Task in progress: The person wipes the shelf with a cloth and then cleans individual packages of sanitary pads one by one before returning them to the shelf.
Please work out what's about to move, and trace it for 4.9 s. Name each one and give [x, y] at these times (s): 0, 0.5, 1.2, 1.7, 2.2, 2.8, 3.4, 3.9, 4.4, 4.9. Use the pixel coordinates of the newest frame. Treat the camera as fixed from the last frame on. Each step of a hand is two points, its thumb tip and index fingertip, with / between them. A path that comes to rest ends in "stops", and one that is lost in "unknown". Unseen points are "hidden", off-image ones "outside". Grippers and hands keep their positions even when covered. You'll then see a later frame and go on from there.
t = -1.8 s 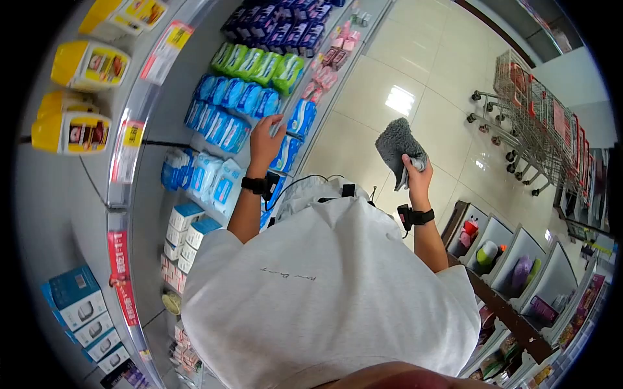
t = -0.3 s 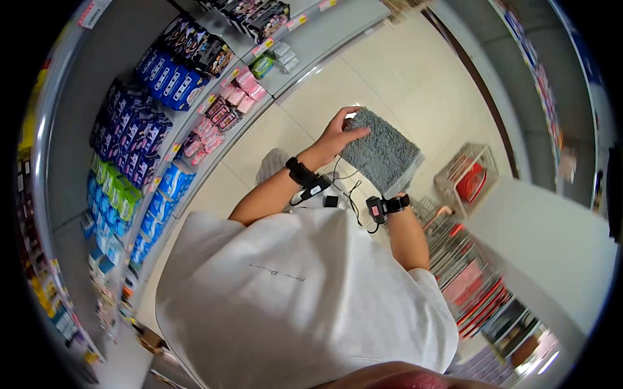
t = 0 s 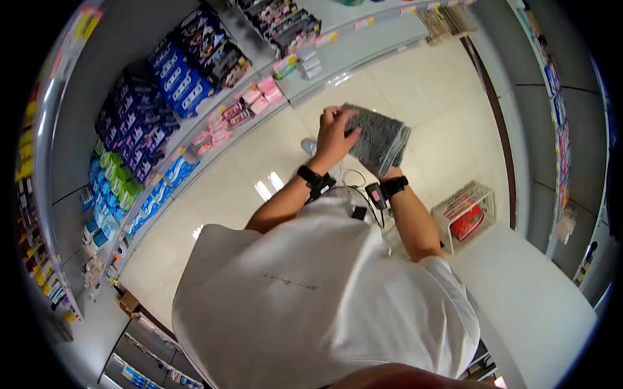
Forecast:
gray cleaning cloth: [376, 138] [357, 92] [344, 61] [340, 55] [335, 52] [334, 53] [332, 63] [340, 58] stops
left hand: [356, 128]/[355, 110] [355, 93]/[349, 78] [308, 85]/[304, 79] [318, 80]/[311, 72] [316, 68]/[312, 63] [317, 74]/[312, 67] [314, 78]/[310, 73] [317, 78]/[309, 72] [312, 69]/[306, 63] [315, 70]/[310, 62]
right hand: [378, 131]/[365, 122] [362, 85]/[351, 85] [347, 58]/[340, 56] [350, 50]/[339, 47] [340, 54]/[341, 45] [336, 52]/[338, 47] [329, 65]/[335, 53] [335, 55]/[341, 50] [338, 52]/[342, 49] [343, 48]/[346, 48]

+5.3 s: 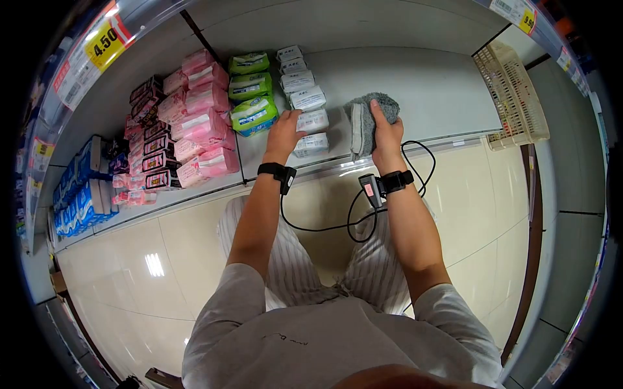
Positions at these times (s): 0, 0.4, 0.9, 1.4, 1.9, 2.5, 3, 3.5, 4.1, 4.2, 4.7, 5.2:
gray cleaning cloth: [371, 120] [389, 111] [355, 120] [358, 114] [307, 138] [394, 111] [405, 117] [386, 120] [388, 106] [394, 102] [396, 101] [358, 117]
white pad pack with pink print: [311, 122] [323, 95] [331, 118] [308, 100] [283, 134] [323, 105] [318, 124] stops
white pad pack with yellow print: [307, 98] [307, 98] [307, 98] [307, 98] [307, 98] [307, 98] [307, 98] [311, 99] [388, 77] [381, 84] [351, 81] [342, 104]
left hand: [304, 130]/[301, 110] [315, 109]/[304, 90] [318, 124]/[328, 113] [296, 108]/[295, 100] [283, 144]/[285, 127] [301, 120]/[300, 92] [297, 117]/[301, 104] [307, 106]/[304, 88] [379, 90]/[370, 70] [371, 100]/[369, 80] [330, 68]/[332, 65] [336, 110]/[338, 94]
right hand: [374, 99]/[380, 104] [402, 96]/[403, 98] [352, 103]/[364, 97] [370, 101]/[372, 99] [298, 163]/[311, 107] [420, 101]/[394, 93] [431, 107]/[410, 99] [403, 104]/[390, 103] [391, 95]/[394, 89] [403, 93]/[403, 89] [408, 93]/[405, 93] [347, 124]/[361, 101]

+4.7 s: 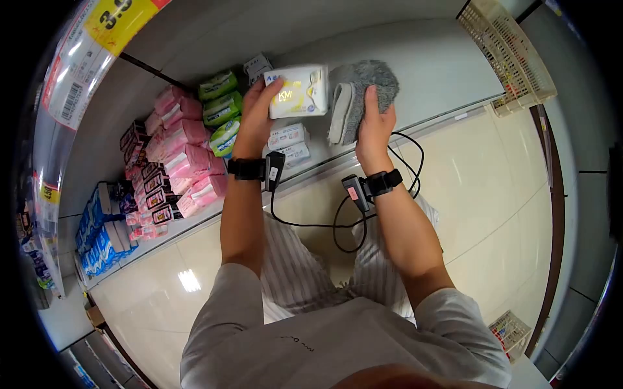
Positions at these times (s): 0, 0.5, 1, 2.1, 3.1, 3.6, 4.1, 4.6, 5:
gray cleaning cloth: [361, 95] [323, 123] [359, 108] [350, 107] [357, 94] [314, 101] [333, 109] [339, 107] [341, 114]
white pad pack with yellow print: [297, 91] [292, 120] [283, 99] [286, 117] stops
white pad pack with yellow print: [267, 92] [267, 92] hidden [270, 92] [311, 74] [297, 101] [258, 74] [274, 93] [276, 95]
left hand: [278, 80]/[283, 74] [298, 121]/[298, 102] [280, 104]/[269, 87] [271, 97]/[255, 87] [288, 73]/[296, 64] [301, 114]/[310, 85] [257, 79]/[238, 61] [268, 96]/[260, 86] [266, 78]/[253, 69]
right hand: [369, 83]/[371, 82] [309, 135]/[326, 102] [353, 92]/[358, 94] [356, 87]/[356, 91] [363, 82]/[361, 80] [307, 124]/[333, 74] [327, 100]/[334, 96] [334, 95]/[341, 94] [337, 98]/[346, 99]

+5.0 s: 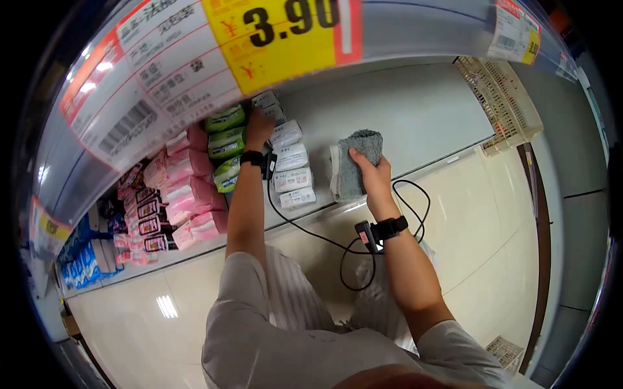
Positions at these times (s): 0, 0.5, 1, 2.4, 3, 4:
gray cleaning cloth: [354, 162] [364, 170] [381, 153] [365, 171] [385, 153] [356, 176]
white pad pack with light blue print: [274, 115] [276, 116] [318, 85] [355, 130] [364, 158] [275, 113]
left hand: [275, 115]/[262, 105] [278, 124]/[265, 107] [295, 80]/[298, 72] [360, 120]/[349, 106] [370, 155]/[365, 137] [275, 121]/[264, 109]
right hand: [353, 148]/[358, 148] [364, 154]/[366, 156] [407, 145]/[387, 139] [366, 151]/[374, 144] [391, 144]/[383, 132] [356, 161]/[360, 159]

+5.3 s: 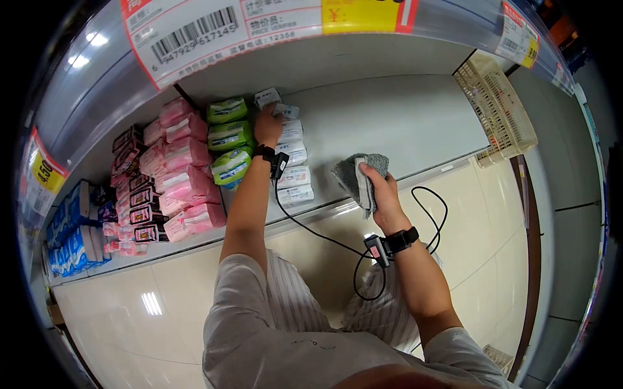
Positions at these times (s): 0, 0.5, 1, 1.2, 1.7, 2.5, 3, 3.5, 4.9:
gray cleaning cloth: [359, 178] [359, 178] [356, 176] [354, 176] [355, 178] [356, 174] [374, 164] [368, 165] [364, 168]
white pad pack with light blue print: [267, 98] [267, 98] [267, 98] [267, 97] [267, 100] [270, 94] [364, 132] [375, 134] [309, 124]
left hand: [283, 111]/[273, 100] [282, 110]/[278, 106] [271, 110]/[268, 109] [274, 104]/[265, 98] [273, 109]/[263, 103] [274, 105]/[264, 96] [361, 145]/[362, 127] [372, 140]/[373, 121] [313, 131]/[304, 107]
right hand: [365, 162]/[365, 164] [365, 162]/[365, 164] [364, 160]/[362, 162] [362, 160]/[360, 162] [361, 162]/[361, 165] [365, 158]/[360, 160] [378, 149]/[377, 147] [384, 151]/[378, 145] [386, 151]/[375, 159]

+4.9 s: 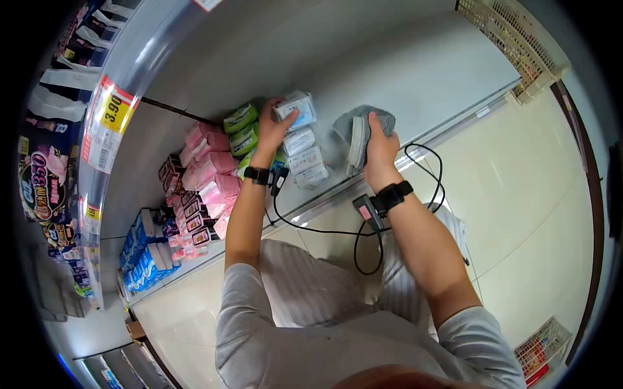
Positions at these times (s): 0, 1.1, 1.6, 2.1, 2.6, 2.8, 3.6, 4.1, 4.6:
gray cleaning cloth: [362, 134] [359, 136] [359, 137] [353, 138] [354, 140] [354, 140] [351, 142] [349, 133] [287, 144]
white pad pack with blue and peach print: [311, 177] [311, 177] [311, 177] [311, 177] [322, 156] [320, 155] [315, 155] [311, 161] hidden
white pad pack with pink print: [306, 160] [306, 160] [306, 160] [306, 160] [313, 144] [312, 142] [309, 140] [301, 146] hidden
white pad pack with yellow print: [299, 142] [299, 142] [299, 142] [299, 142] [296, 131] [294, 131] [296, 126] [293, 130] hidden
white pad pack with light blue print: [296, 110] [280, 94] [274, 93] [272, 93] [272, 93] [272, 93] [272, 93] [272, 93] hidden
green and blue pad pack: [248, 165] [248, 165] [248, 165] [248, 165] [248, 165] [248, 165] [248, 165] [266, 162] [261, 143]
left hand: [301, 115]/[289, 96] [302, 99]/[271, 93] [295, 97]/[273, 96] [323, 185]/[308, 139] [327, 165]/[302, 129] [330, 165]/[293, 127] [322, 163]/[297, 125] [263, 172]/[244, 155] [280, 150]/[271, 139]
right hand: [373, 111]/[376, 122] [373, 109]/[368, 124] [372, 111]/[368, 126] [366, 112]/[362, 126] [365, 111]/[361, 122] [366, 111]/[362, 123] [362, 114]/[356, 125] [366, 108]/[350, 112] [292, 156]/[303, 109]

